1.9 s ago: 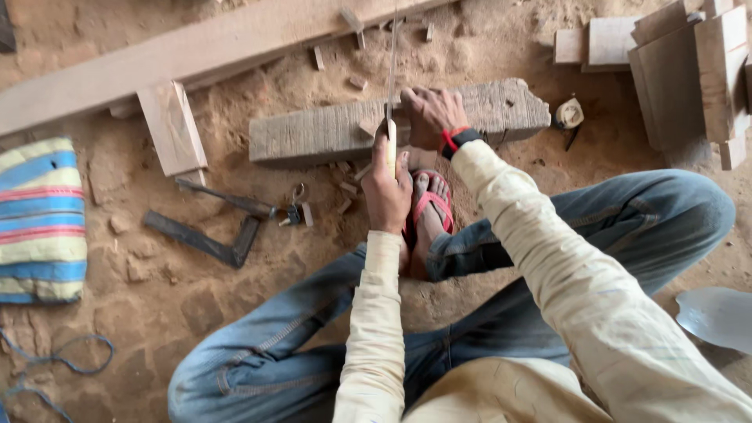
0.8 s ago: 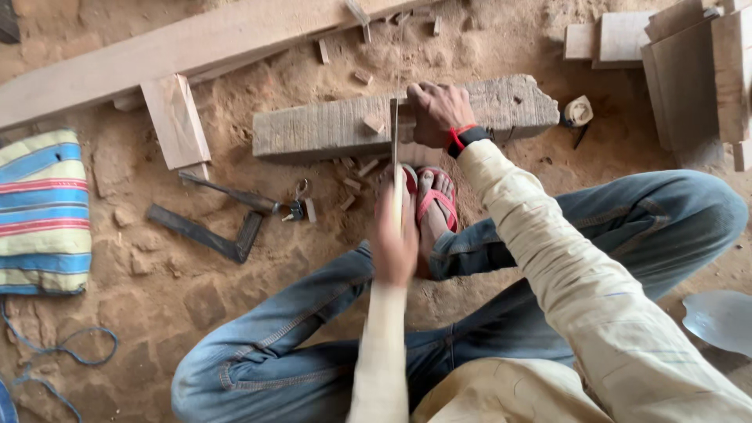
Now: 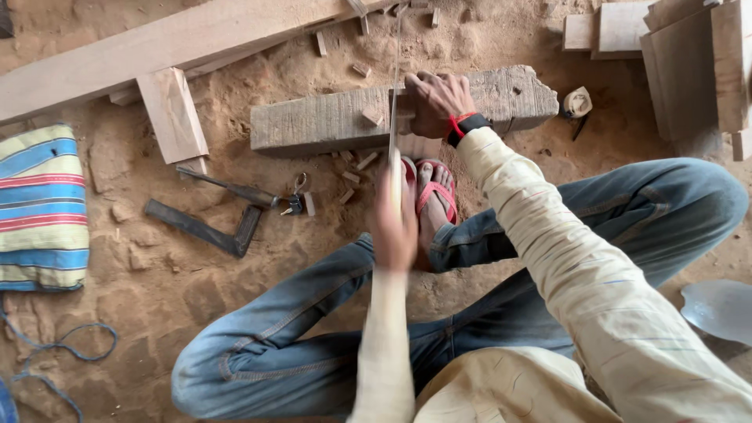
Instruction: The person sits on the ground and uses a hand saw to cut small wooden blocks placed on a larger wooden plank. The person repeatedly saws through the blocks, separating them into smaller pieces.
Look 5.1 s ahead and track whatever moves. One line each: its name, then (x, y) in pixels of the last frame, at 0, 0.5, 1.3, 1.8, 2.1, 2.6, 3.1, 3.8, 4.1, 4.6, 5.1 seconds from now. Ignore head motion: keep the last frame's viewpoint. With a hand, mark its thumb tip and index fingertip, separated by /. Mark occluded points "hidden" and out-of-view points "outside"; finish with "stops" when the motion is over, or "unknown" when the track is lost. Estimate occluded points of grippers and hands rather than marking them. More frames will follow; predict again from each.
hand saw with pale handle: (394, 118) (394, 97) (391, 190) (390, 186) (371, 111) (372, 144) (360, 151) (390, 154) (399, 143) (394, 102) (388, 109)
wooden block with tenon ends: (416, 121) (416, 119) (416, 121) (414, 122) (416, 125) (410, 124) (384, 130) (385, 117) (383, 122) (378, 124) (375, 127)
left hand: (409, 180)/(400, 151) (409, 159)/(394, 132) (408, 249)/(387, 221) (402, 249)/(387, 229) (397, 207)/(374, 190) (396, 245)/(373, 228) (388, 256)/(369, 245) (407, 261)/(380, 229) (425, 244)/(395, 209) (421, 185)/(393, 162) (408, 190)/(392, 174)
right hand: (408, 125)/(412, 84) (415, 121)/(414, 84) (408, 119)/(411, 85) (408, 122)/(413, 84) (425, 83)/(423, 74) (438, 86)/(425, 99) (402, 99)/(389, 103) (416, 91)/(409, 90) (411, 93)/(404, 97) (413, 95)/(402, 104) (409, 101)/(397, 111)

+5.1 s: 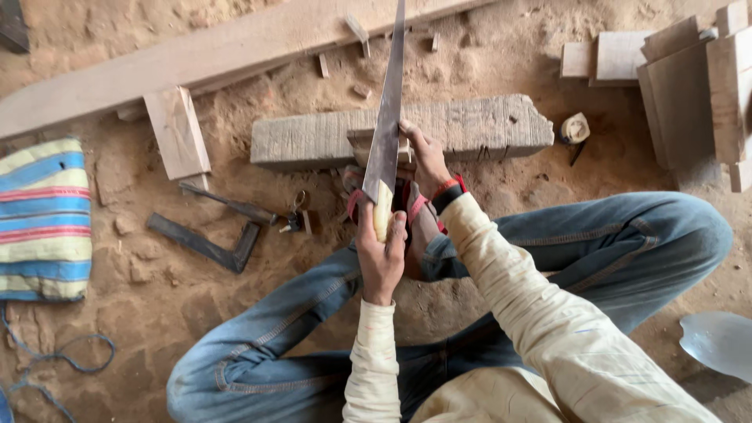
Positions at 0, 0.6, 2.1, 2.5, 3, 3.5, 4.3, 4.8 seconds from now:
hand saw with pale handle: (385, 135) (382, 128) (375, 144) (390, 141) (389, 129) (387, 126) (392, 212) (394, 201)
wooden block with tenon ends: (374, 148) (376, 144) (388, 143) (381, 145) (377, 145) (376, 146) (381, 142) (382, 142)
left hand: (403, 214)/(388, 198) (387, 215)/(373, 200) (390, 233)/(380, 216) (404, 226)/(391, 208) (400, 215)/(390, 208) (401, 207)/(388, 195) (408, 316)/(398, 310) (407, 305)/(394, 290)
right hand: (408, 125)/(396, 133) (412, 124)/(397, 128) (412, 121)/(398, 123) (412, 122)/(401, 128) (409, 122)/(399, 128) (411, 117)/(400, 121) (412, 117)/(401, 127) (429, 89)/(423, 122)

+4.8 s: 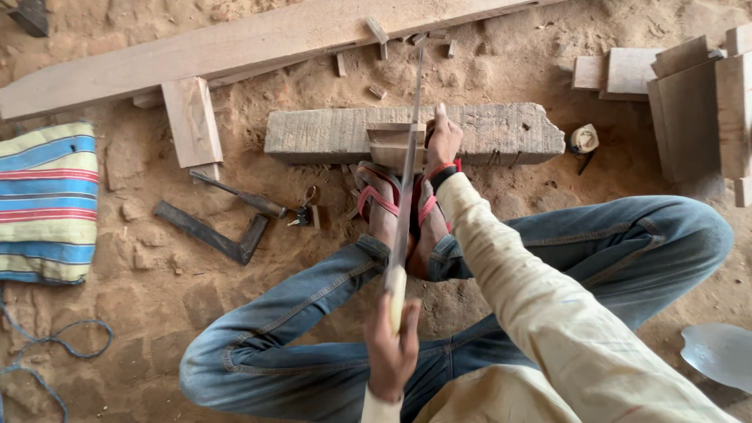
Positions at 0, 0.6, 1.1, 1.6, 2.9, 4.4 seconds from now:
hand saw with pale handle: (407, 200) (406, 145) (404, 140) (408, 148) (405, 192) (408, 174)
left hand: (415, 302)/(403, 287) (418, 221)/(399, 200) (415, 226)/(394, 200) (423, 229)/(399, 203) (413, 273)/(398, 246) (418, 239)/(407, 210)
right hand: (445, 93)/(436, 125) (446, 92)/(431, 120) (457, 101)/(434, 125) (450, 91)/(436, 123) (458, 94)/(437, 126) (464, 94)/(441, 124)

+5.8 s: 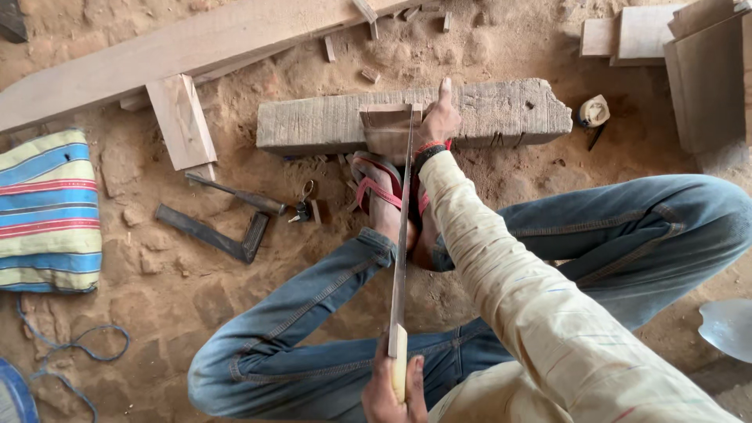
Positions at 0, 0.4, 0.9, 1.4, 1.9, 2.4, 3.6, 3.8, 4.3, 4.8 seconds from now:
hand saw with pale handle: (402, 258) (409, 136) (409, 126) (398, 213) (406, 164) (415, 163) (405, 161) (414, 124) (415, 120) (404, 236)
left hand: (416, 352)/(392, 328) (422, 207)/(409, 178) (420, 184)/(408, 162) (408, 298)/(397, 278) (414, 238)/(399, 215) (431, 247)/(410, 224) (410, 245)/(392, 226) (426, 195)/(410, 171) (424, 180)/(417, 168) (414, 317)/(399, 315)
right hand: (455, 71)/(433, 105) (464, 74)/(434, 107) (462, 72)/(434, 103) (453, 71)/(430, 108) (465, 75)/(444, 109) (474, 63)/(446, 98) (472, 62)/(446, 100) (481, 66)/(457, 103) (470, 65)/(448, 100) (471, 67)/(449, 102)

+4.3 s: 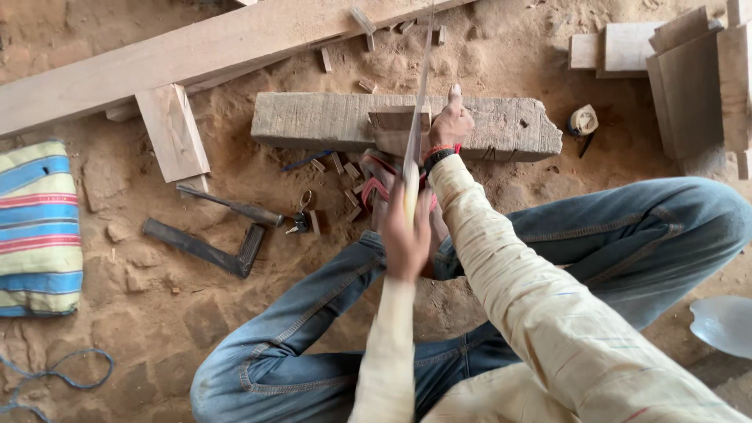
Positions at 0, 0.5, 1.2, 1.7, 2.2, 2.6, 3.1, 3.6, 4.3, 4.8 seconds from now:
hand saw with pale handle: (416, 129) (405, 245) (352, 229) (355, 217) (369, 201) (371, 218) (390, 198) (396, 187) (399, 126) (406, 187)
wooden block with tenon ends: (396, 129) (396, 130) (400, 121) (392, 112) (435, 98) (463, 88) (450, 99) (452, 101) (456, 107) (457, 101)
left hand: (426, 188)/(418, 176) (418, 325)/(402, 324) (381, 386)/(355, 369) (388, 348)/(366, 337) (396, 320)/(382, 320) (402, 324)/(389, 326) (414, 311)/(392, 295) (419, 278)/(395, 256) (416, 202)/(399, 186) (423, 245)/(409, 237)
right hand: (463, 77)/(442, 111) (464, 79)/(443, 113) (467, 69)/(441, 105) (401, 119)/(407, 85) (420, 107)/(419, 70) (439, 98)/(433, 62) (415, 117)/(419, 82) (413, 112)/(411, 74) (420, 114)/(406, 92) (428, 112)/(413, 80)

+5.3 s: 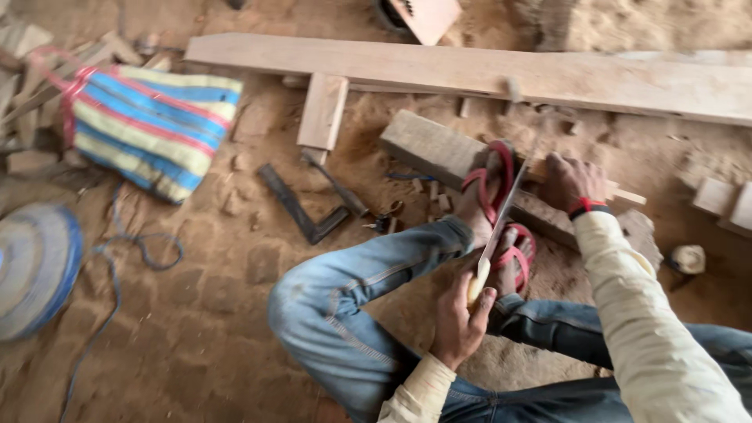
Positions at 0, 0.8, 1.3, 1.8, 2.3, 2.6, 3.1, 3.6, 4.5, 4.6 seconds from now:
hand saw with pale handle: (499, 226) (481, 261) (528, 168) (511, 210) (471, 278) (524, 171) (465, 282) (473, 275) (480, 243) (483, 245)
wooden block with tenon ends: (576, 188) (570, 191) (572, 189) (569, 193) (570, 190) (568, 191) (571, 189) (575, 189) (563, 178) (562, 181)
left hand: (490, 287)/(481, 264) (470, 339)/(464, 313) (519, 229)/(515, 213) (497, 278)/(494, 253) (506, 208)/(504, 177) (515, 239)/(510, 228) (445, 371)/(432, 354) (450, 365)/(435, 343) (463, 320)/(450, 302) (464, 322)/(453, 303)
right hand: (526, 186)/(547, 165) (528, 189)/(545, 175) (528, 183)/(545, 164) (522, 183)/(542, 154) (517, 190)/(542, 169) (520, 187)/(540, 162) (518, 185)/(541, 166) (548, 164)/(545, 137) (512, 198)/(544, 134) (513, 199)/(543, 139)

